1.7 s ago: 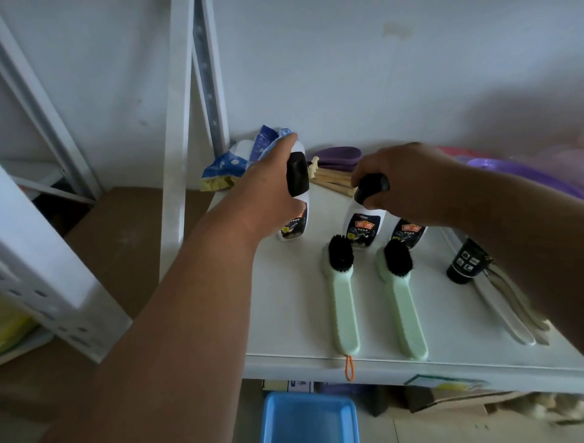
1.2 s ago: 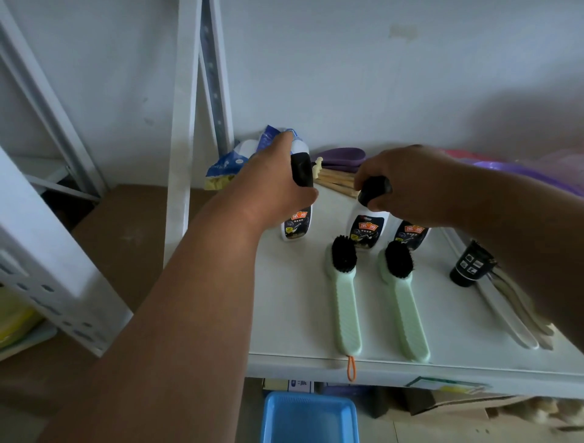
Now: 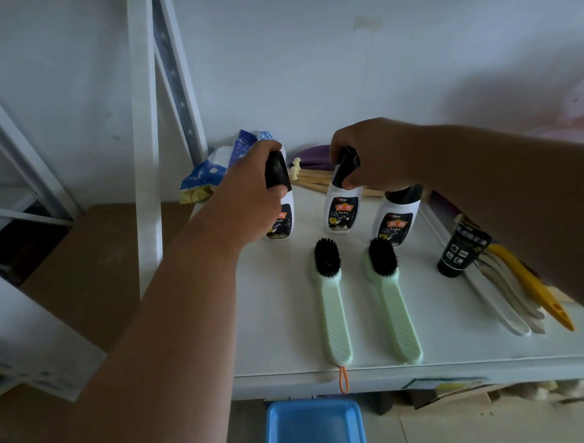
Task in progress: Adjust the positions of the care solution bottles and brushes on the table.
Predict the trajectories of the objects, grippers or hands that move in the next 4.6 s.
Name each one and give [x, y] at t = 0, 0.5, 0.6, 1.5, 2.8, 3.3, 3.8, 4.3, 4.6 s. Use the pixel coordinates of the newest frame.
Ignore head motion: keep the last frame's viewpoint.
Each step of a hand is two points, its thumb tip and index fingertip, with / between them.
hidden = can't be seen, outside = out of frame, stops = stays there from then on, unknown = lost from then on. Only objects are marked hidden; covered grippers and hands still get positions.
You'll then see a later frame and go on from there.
white care solution bottle with black cap: [399, 210] [399, 210] [399, 210] [399, 210] [399, 210] [411, 207] [415, 203] [422, 196] [425, 194]
left hand: [275, 184]/[278, 146] [281, 185]/[277, 143] [278, 188]/[280, 146] [278, 188]/[276, 144] [277, 199]/[275, 155] [279, 194]/[286, 148] [277, 186]/[287, 144] [277, 167]/[278, 149] [279, 168]/[280, 149]
right hand: [343, 183]/[335, 164] [343, 179]/[334, 160] [343, 179]/[334, 160] [342, 180]/[329, 144] [388, 206]/[376, 106] [403, 213]/[385, 173] [399, 197]/[393, 172] [413, 186]/[401, 163] [426, 179]/[410, 161]

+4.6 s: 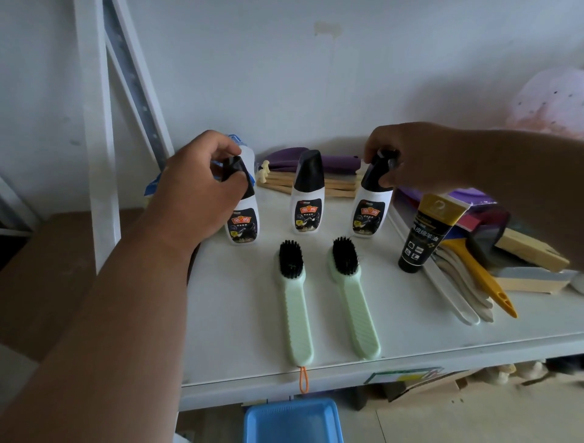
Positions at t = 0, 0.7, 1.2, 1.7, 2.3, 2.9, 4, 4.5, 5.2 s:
right hand: [383, 180]/[368, 162] [395, 182]/[375, 165] [390, 184]/[371, 169] [389, 187]/[371, 172] [390, 185]/[369, 171] [388, 185]/[365, 160] [385, 184]/[365, 175] [385, 183]/[362, 174] [377, 181]/[360, 151]

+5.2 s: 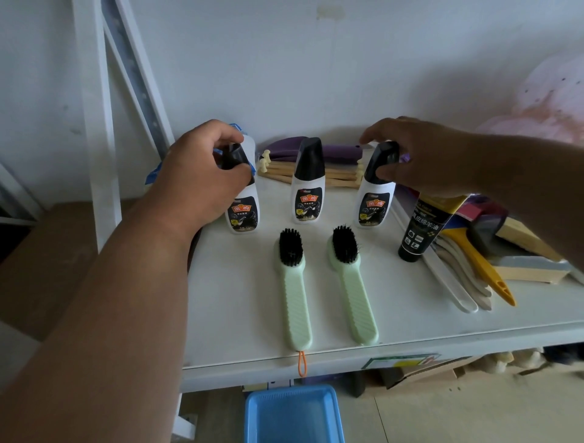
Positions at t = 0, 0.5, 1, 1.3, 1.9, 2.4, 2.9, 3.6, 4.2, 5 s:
green brush with orange loop: [295, 289] [295, 289] [295, 289] [295, 289] [297, 286] [295, 286] [286, 284] [283, 284] stops
green brush with black bristles: [354, 285] [354, 285] [354, 285] [354, 285] [347, 284] [364, 285] [376, 283] [373, 280] [370, 279] [369, 282]
left hand: [247, 166]/[245, 138] [236, 144]/[230, 118] [293, 272]/[300, 245] [294, 326]/[306, 287] [321, 336]/[321, 295] [314, 332]/[316, 290] [309, 334]/[309, 291] [308, 336]/[308, 292] [305, 333]/[305, 290] [300, 336]/[301, 289]
right hand: [378, 169]/[361, 139] [402, 128]/[388, 91] [361, 255]/[351, 239] [350, 280]/[356, 265] [342, 285]/[327, 273] [349, 289]/[341, 272] [362, 286]/[352, 274] [360, 287]/[352, 270] [356, 287]/[351, 272] [355, 288]/[348, 270]

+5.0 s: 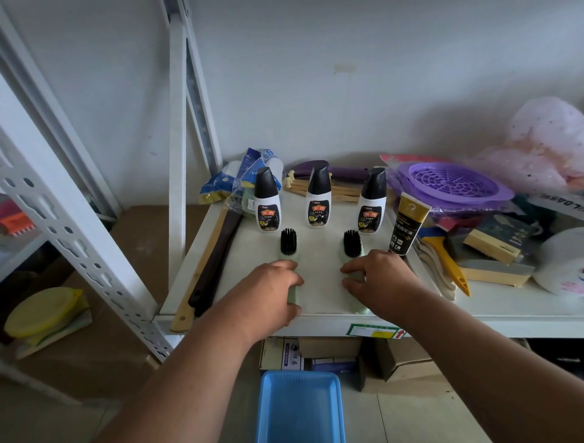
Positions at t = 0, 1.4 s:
right hand: [344, 273]/[342, 262] [342, 278]/[343, 248]

